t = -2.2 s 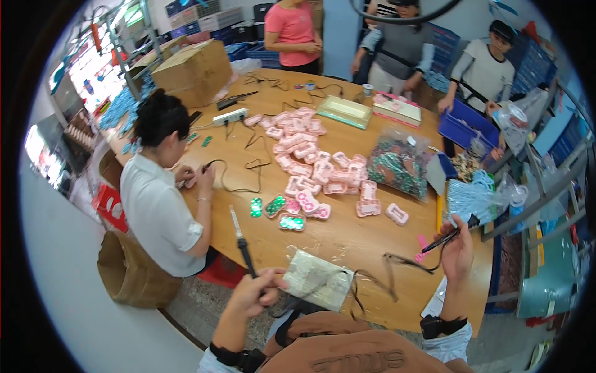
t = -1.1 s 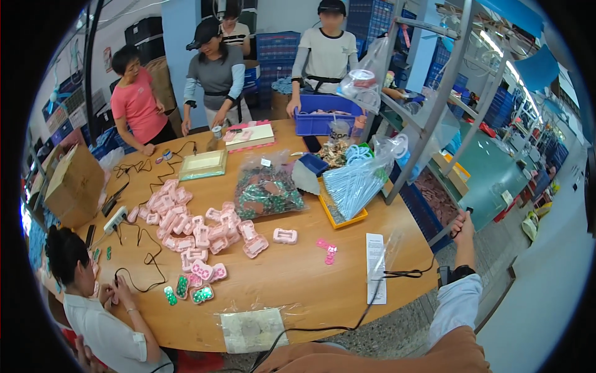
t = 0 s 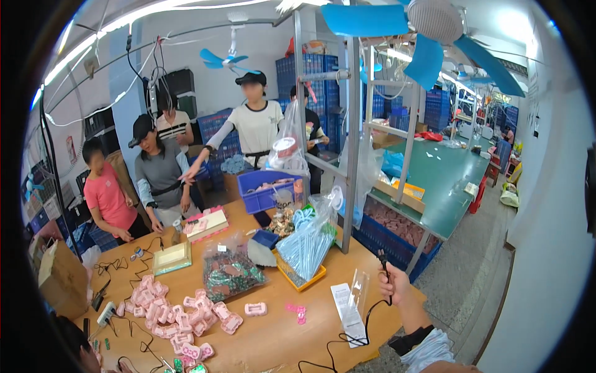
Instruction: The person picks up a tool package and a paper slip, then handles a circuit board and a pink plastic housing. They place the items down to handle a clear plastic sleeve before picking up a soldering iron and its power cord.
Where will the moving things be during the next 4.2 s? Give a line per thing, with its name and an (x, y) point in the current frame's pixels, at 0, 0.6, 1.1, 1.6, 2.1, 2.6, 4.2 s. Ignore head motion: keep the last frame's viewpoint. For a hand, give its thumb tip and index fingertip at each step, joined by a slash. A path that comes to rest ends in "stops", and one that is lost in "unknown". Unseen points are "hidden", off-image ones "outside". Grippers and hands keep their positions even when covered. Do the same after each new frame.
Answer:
black soldering iron with power cord: outside outside outside outside (172, 369) outside (164, 352)
left hand: outside outside outside outside outside outside (167, 341)/(186, 330)
right hand: (390, 264)/(381, 270) (390, 252)/(383, 259) (366, 251)/(359, 257) (361, 262)/(354, 268) (368, 272)/(361, 278) (359, 276)/(352, 283) (225, 367)/(231, 369)

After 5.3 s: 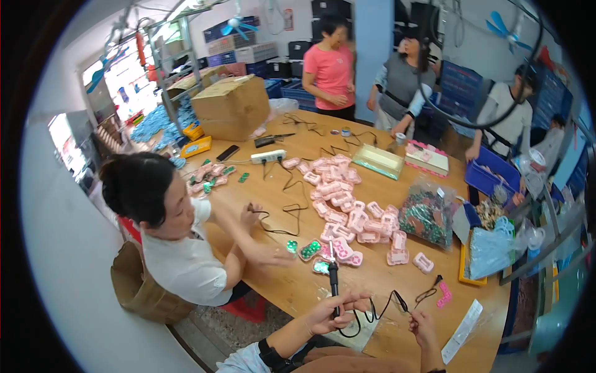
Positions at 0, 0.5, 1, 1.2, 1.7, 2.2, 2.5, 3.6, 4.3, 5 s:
black soldering iron with power cord: (334, 280) (324, 289) (384, 337) (407, 353) outside hidden hidden outside outside outside
left hand: (349, 292)/(367, 296) (334, 303)/(356, 309) (324, 335)/(350, 335) (330, 356)/(363, 361) outside outside outside outside outside outside
right hand: (415, 314)/(413, 316) (441, 282)/(439, 285) (447, 272)/(440, 273) (497, 295)/(492, 294) outside (513, 371)/(512, 366) (518, 367)/(519, 362) outside outside outside

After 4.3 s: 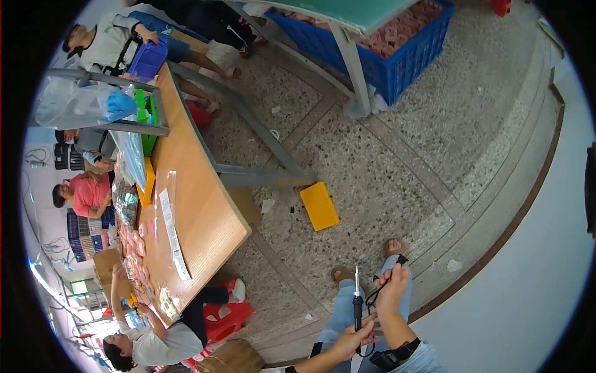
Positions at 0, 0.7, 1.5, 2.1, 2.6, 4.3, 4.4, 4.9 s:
black soldering iron with power cord: (358, 310) (343, 285) hidden hidden hidden hidden hidden (175, 257)
left hand: (369, 321)/(375, 316) (356, 295)/(366, 290) (277, 366)/(290, 366) (237, 362)/(247, 352) (183, 319)/(191, 307) (181, 288)/(190, 278) (182, 288)/(190, 279) (174, 287)/(188, 279)
right hand: (400, 265)/(395, 265) (401, 279)/(395, 288) (465, 211)/(453, 249) (238, 220)/(224, 221) (171, 198)/(173, 201) (178, 207)/(181, 214) (178, 207)/(181, 215) (184, 193)/(190, 202)

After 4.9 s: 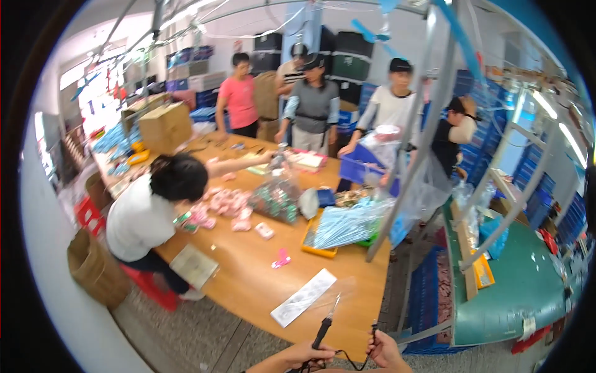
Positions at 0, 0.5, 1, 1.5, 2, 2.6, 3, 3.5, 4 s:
black soldering iron with power cord: (323, 331) (309, 330) (283, 326) (292, 323) (293, 323) (305, 317) (307, 318) hidden hidden
left hand: (330, 354)/(334, 356) (322, 350)/(327, 350) (301, 345)/(301, 348) (306, 344)/(305, 347) (306, 346)/(305, 350) (311, 342)/(307, 346) (313, 342)/(309, 347) (317, 342)/(314, 347) (320, 341)/(317, 348)
right hand: (378, 331)/(370, 333) (378, 334)/(370, 335) (363, 335)/(358, 340) (364, 337)/(360, 341) (361, 338)/(355, 342) (366, 338)/(359, 340) (367, 336)/(360, 339) (367, 336)/(361, 338) (370, 334)/(365, 337)

